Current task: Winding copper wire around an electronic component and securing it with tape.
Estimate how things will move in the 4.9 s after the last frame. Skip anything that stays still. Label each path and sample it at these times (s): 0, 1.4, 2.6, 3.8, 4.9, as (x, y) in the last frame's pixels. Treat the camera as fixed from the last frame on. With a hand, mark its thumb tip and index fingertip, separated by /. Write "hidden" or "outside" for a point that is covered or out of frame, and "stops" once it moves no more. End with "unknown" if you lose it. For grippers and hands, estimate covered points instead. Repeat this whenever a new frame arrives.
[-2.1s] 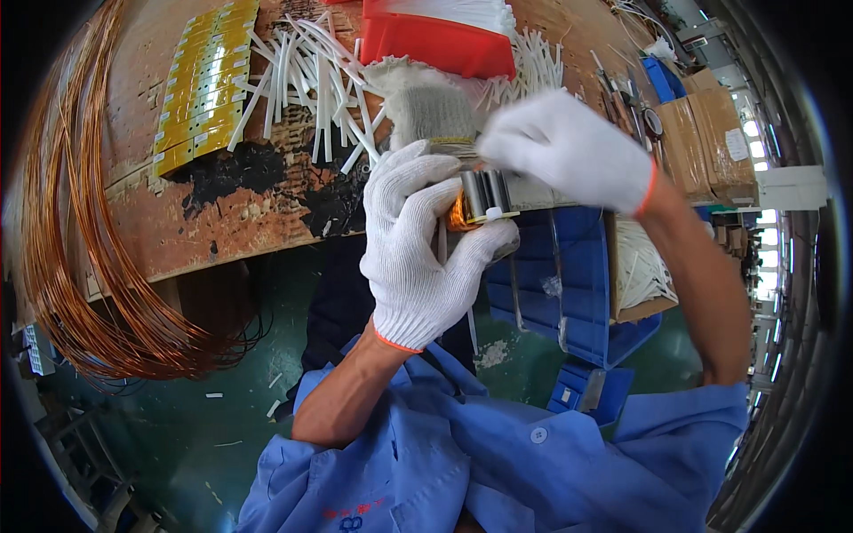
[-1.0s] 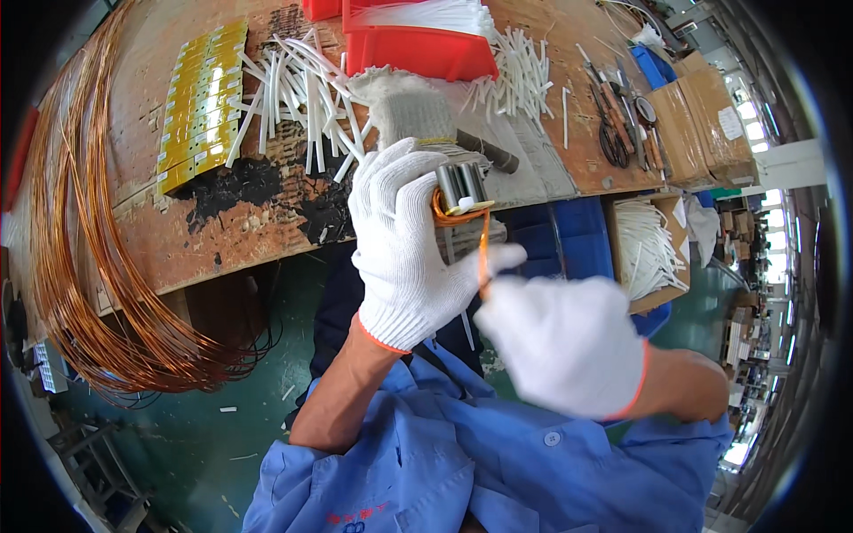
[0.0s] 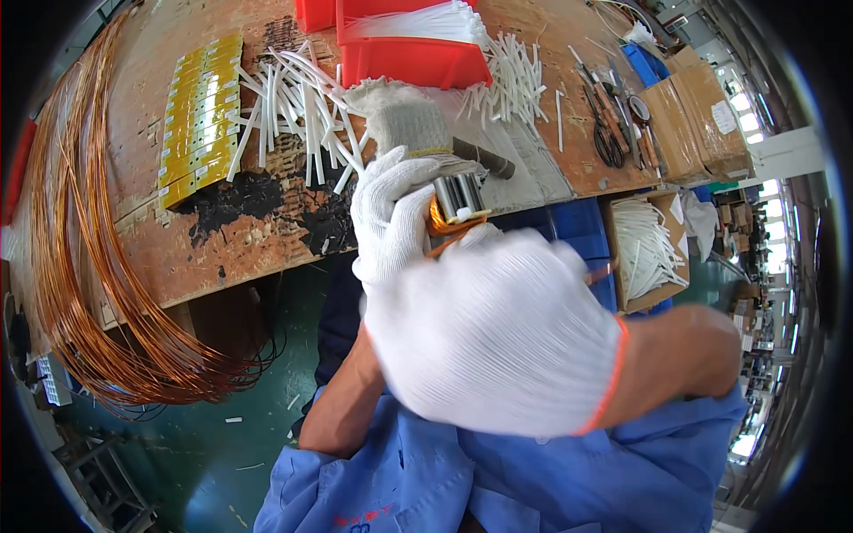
copper wire strand: (446, 227) (457, 231) (417, 215) (426, 215) (449, 224)
left hand: (477, 230)/(441, 178) (435, 219)/(398, 184) (438, 218)/(387, 202) (440, 228)/(380, 202) (435, 228)/(403, 190)
right hand: (432, 314)/(437, 284) (493, 344)/(512, 344) (419, 159)/(438, 160) (372, 187)/(373, 172) (492, 319)/(502, 318)

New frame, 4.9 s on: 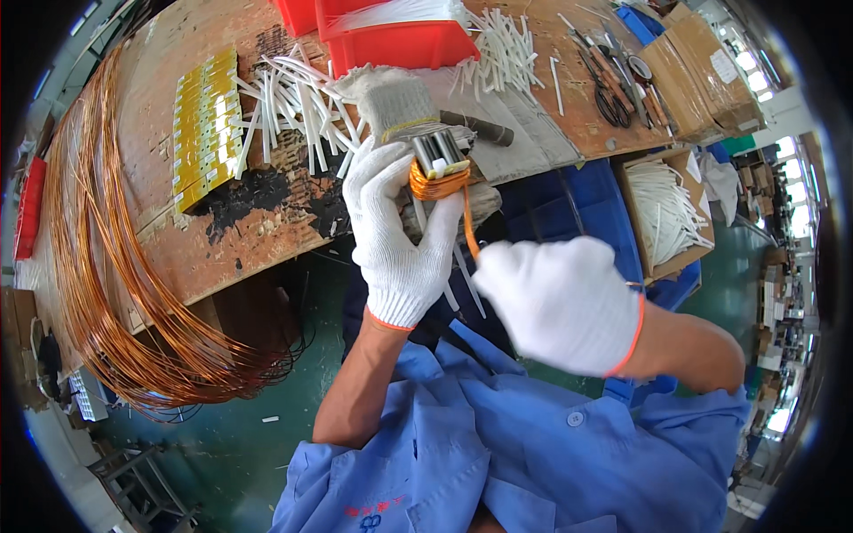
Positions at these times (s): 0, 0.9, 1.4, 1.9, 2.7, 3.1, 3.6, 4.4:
copper wire strand: (461, 191) (459, 189) (436, 184) (430, 182) (434, 183) (441, 174) (461, 177) (444, 188)
left hand: (451, 198)/(414, 159) (472, 216)/(414, 154) (459, 197)/(406, 151) (464, 191)/(407, 151) (468, 195)/(412, 147) (471, 195)/(419, 160) (449, 193)/(407, 145) (498, 303)/(533, 289)
right hand: (509, 287)/(520, 286) (494, 327)/(491, 303) (489, 177)/(510, 186) (378, 135)/(394, 124) (491, 185)/(488, 175) (396, 179)/(398, 158) (504, 282)/(500, 271) (564, 113)/(554, 105)

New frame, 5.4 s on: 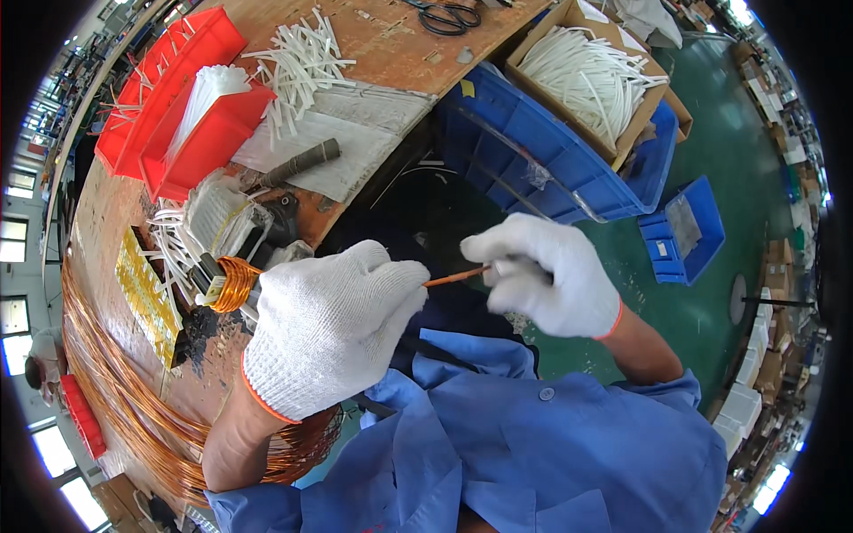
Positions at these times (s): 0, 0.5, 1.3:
copper wire strand: (253, 276) (268, 277) (271, 276)
short white sleeve tube: (450, 154) (517, 329) (514, 305)
left hand: (403, 297)/(413, 277) (451, 310)/(453, 303) (453, 313)/(459, 300)
right hand: (483, 291)/(478, 260) (470, 323)/(472, 294) (486, 323)/(481, 271)

